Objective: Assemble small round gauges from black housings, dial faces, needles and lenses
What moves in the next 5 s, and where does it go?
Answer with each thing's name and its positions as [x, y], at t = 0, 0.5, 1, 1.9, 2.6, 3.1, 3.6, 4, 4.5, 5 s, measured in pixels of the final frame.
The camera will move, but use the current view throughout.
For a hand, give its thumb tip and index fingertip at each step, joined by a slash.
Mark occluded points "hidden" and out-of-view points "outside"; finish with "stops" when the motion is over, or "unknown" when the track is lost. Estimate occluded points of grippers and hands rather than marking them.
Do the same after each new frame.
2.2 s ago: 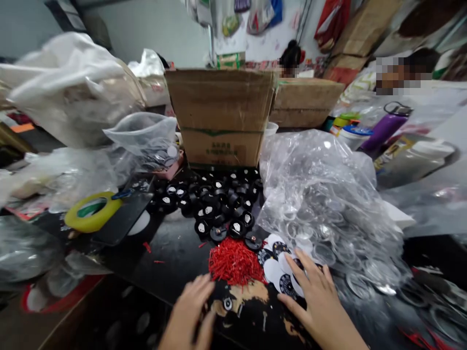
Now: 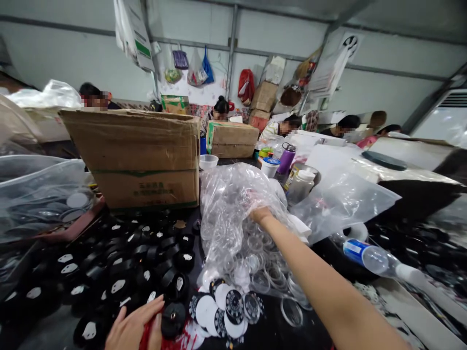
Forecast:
clear plastic bag of lenses: [244, 228] [250, 230] [242, 230] [241, 227] [257, 228] stops
round black gauge housing: [173, 318] [173, 318] [173, 318] [173, 318] [173, 318] [173, 318] [173, 318] [173, 318] [176, 325] outside
right hand: [242, 203]/[242, 198] [236, 228]/[235, 228] [239, 174]/[242, 170] [283, 237]/[278, 240] outside outside [294, 289]/[290, 275] [290, 296]/[286, 279] [251, 337]/[242, 324] [261, 328]/[251, 308]

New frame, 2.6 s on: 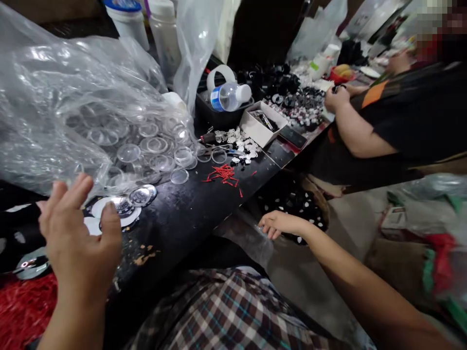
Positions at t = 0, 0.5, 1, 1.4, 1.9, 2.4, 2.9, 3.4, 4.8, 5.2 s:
round black gauge housing: [33, 262] [33, 262] [33, 262] [33, 262] [29, 275] [64, 327] [66, 335] [47, 334] [99, 320] outside
black printed dial face: hidden hidden hidden hidden [106, 224] [106, 224] [109, 236] [65, 301] [72, 344] outside
left hand: [111, 206]/[87, 175] [116, 283]/[104, 261] [122, 286]/[113, 265] outside [25, 287]/outside outside/[43, 315] outside/[54, 321] outside/[24, 327] [92, 333]/[90, 303] outside
right hand: [256, 226]/[258, 231] [233, 242]/[230, 250] [170, 169]/[169, 161] [164, 177]/[164, 167] [120, 228]/[118, 225] [145, 213]/[135, 207] [110, 233]/[120, 231] [74, 297]/[81, 293] [93, 315]/[78, 318] [83, 299]/[92, 297]

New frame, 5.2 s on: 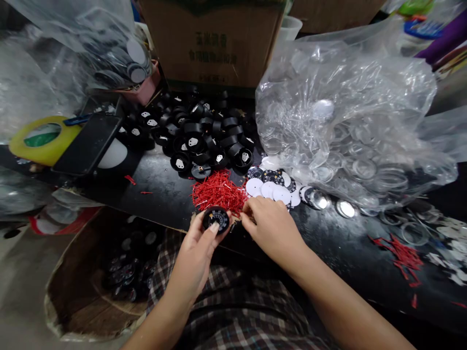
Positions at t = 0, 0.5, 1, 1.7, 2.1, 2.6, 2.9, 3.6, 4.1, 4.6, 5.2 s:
round black gauge housing: [215, 221] [233, 216] [234, 217] [249, 215] [252, 219] [252, 223] [254, 220] [264, 223] [261, 222] [263, 228] [270, 238]
black printed dial face: [216, 222] [234, 215] [235, 217] [251, 216] [255, 221] [255, 224] [258, 221] [267, 224] [261, 222] [263, 228] hidden
small red needle: hidden [248, 214] [255, 219] [252, 223] [256, 225] [255, 228] [257, 223] [266, 223] [260, 222] [261, 227] hidden
clear round lens: hidden hidden hidden hidden hidden hidden hidden hidden [330, 199] [264, 227] [271, 240]
left hand: [220, 219]/[220, 208] [232, 217]/[234, 209] [236, 218]/[239, 209] [253, 222]/[252, 209] [255, 227]/[253, 217] [253, 228]/[254, 217] [253, 226]/[250, 204] [261, 226]/[261, 213] [249, 216]/[261, 214] [264, 228]/[265, 212] [271, 238]/[273, 216]
right hand: [246, 213]/[246, 216] [254, 215]/[255, 220] [257, 221]/[255, 220] [260, 224]/[259, 233] [263, 226]/[263, 238] [260, 231]/[265, 246] [262, 224]/[256, 226] [274, 228]/[272, 234] [333, 200]/[328, 192] [273, 222]/[259, 207] [274, 212]/[268, 229]

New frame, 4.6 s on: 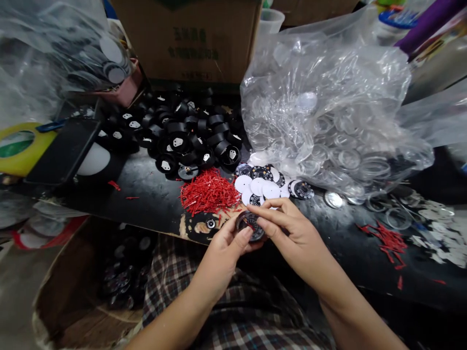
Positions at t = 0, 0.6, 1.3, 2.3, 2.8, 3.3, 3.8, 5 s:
round black gauge housing: [250, 227] [257, 236] [240, 235] hidden hidden hidden hidden hidden
round black gauge housing: [166, 164] [166, 164] [166, 164] [166, 164] [203, 196] [237, 218] [228, 212] [233, 213]
black printed dial face: hidden hidden hidden hidden hidden [269, 190] [273, 190] [260, 210]
clear round lens: [251, 226] [259, 238] [242, 240] hidden hidden hidden hidden hidden
left hand: [252, 226]/[253, 209] [258, 236]/[260, 213] [249, 244]/[247, 214] [143, 227]/[131, 204] [199, 208]/[191, 178] [234, 221]/[235, 207] [214, 206]/[232, 202] [223, 211]/[231, 200]
right hand: [260, 219]/[245, 205] [260, 209]/[256, 226] [245, 207]/[248, 230] [209, 232]/[211, 243] [223, 222]/[223, 218] [268, 196]/[272, 184] [275, 202]/[267, 195] [262, 205]/[256, 198]

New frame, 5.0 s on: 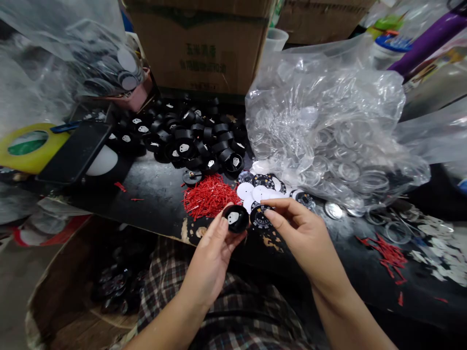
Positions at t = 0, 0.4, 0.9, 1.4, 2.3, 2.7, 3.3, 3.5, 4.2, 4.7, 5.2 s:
round black gauge housing: [236, 219] [241, 224] [243, 237] [195, 243] [216, 219] [234, 223] [236, 230] [232, 226] [246, 225] [245, 223] [250, 234]
black printed dial face: [262, 217] [247, 227] [246, 241] [197, 244] [216, 218] [236, 225] [238, 232] [235, 225] [248, 225] [246, 223] [251, 235]
small red needle: hidden hidden hidden hidden [237, 229] [238, 230] [240, 236] [235, 229] [248, 226] [245, 223] [249, 234]
clear round lens: hidden hidden hidden hidden hidden hidden hidden hidden hidden [333, 185] [251, 233]
left hand: [226, 217]/[233, 206] [238, 228]/[241, 211] [246, 243]/[250, 227] [196, 242]/[198, 232] [220, 224]/[214, 206] [238, 231]/[238, 216] [237, 236]/[240, 221] [236, 234]/[235, 212] [240, 222]/[243, 212] [242, 220]/[246, 212] [247, 230]/[251, 217]
right hand: [264, 212]/[258, 205] [249, 220]/[253, 219] [251, 236]/[256, 233] [224, 228]/[220, 225] [243, 231]/[241, 237] [245, 230]/[244, 239] [244, 238]/[252, 254] [247, 234]/[242, 234] [315, 186]/[306, 178] [332, 185]/[327, 180] [256, 225]/[243, 217]

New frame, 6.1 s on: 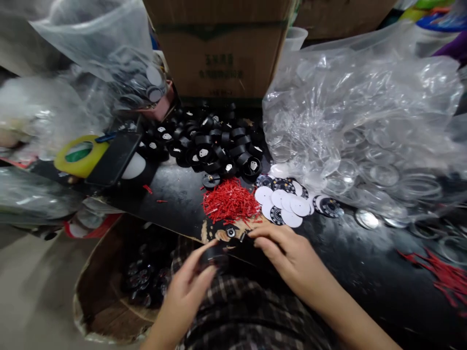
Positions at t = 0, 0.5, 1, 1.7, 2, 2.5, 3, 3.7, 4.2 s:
round black gauge housing: [212, 180] [210, 179] [238, 219] [249, 231] [247, 225] [260, 233] [245, 246] [234, 230] [251, 225]
black printed dial face: hidden hidden hidden [303, 204] [276, 228] [264, 235] [246, 246] [236, 229] [254, 224]
left hand: [209, 259]/[211, 239] [211, 186]/[212, 171] [228, 215]/[237, 206] [237, 221]/[251, 217] [231, 216]/[245, 206] [257, 237]/[260, 218] [245, 246]/[248, 232] [232, 227]/[233, 213] [255, 232]/[255, 218]
right hand: [258, 233]/[252, 239] [249, 250]/[246, 259] [242, 237]/[240, 200] [312, 207]/[303, 197] [281, 223]/[270, 216] [270, 226]/[268, 226] [268, 239]/[259, 236] [260, 232]/[259, 234] [262, 233]/[262, 242]

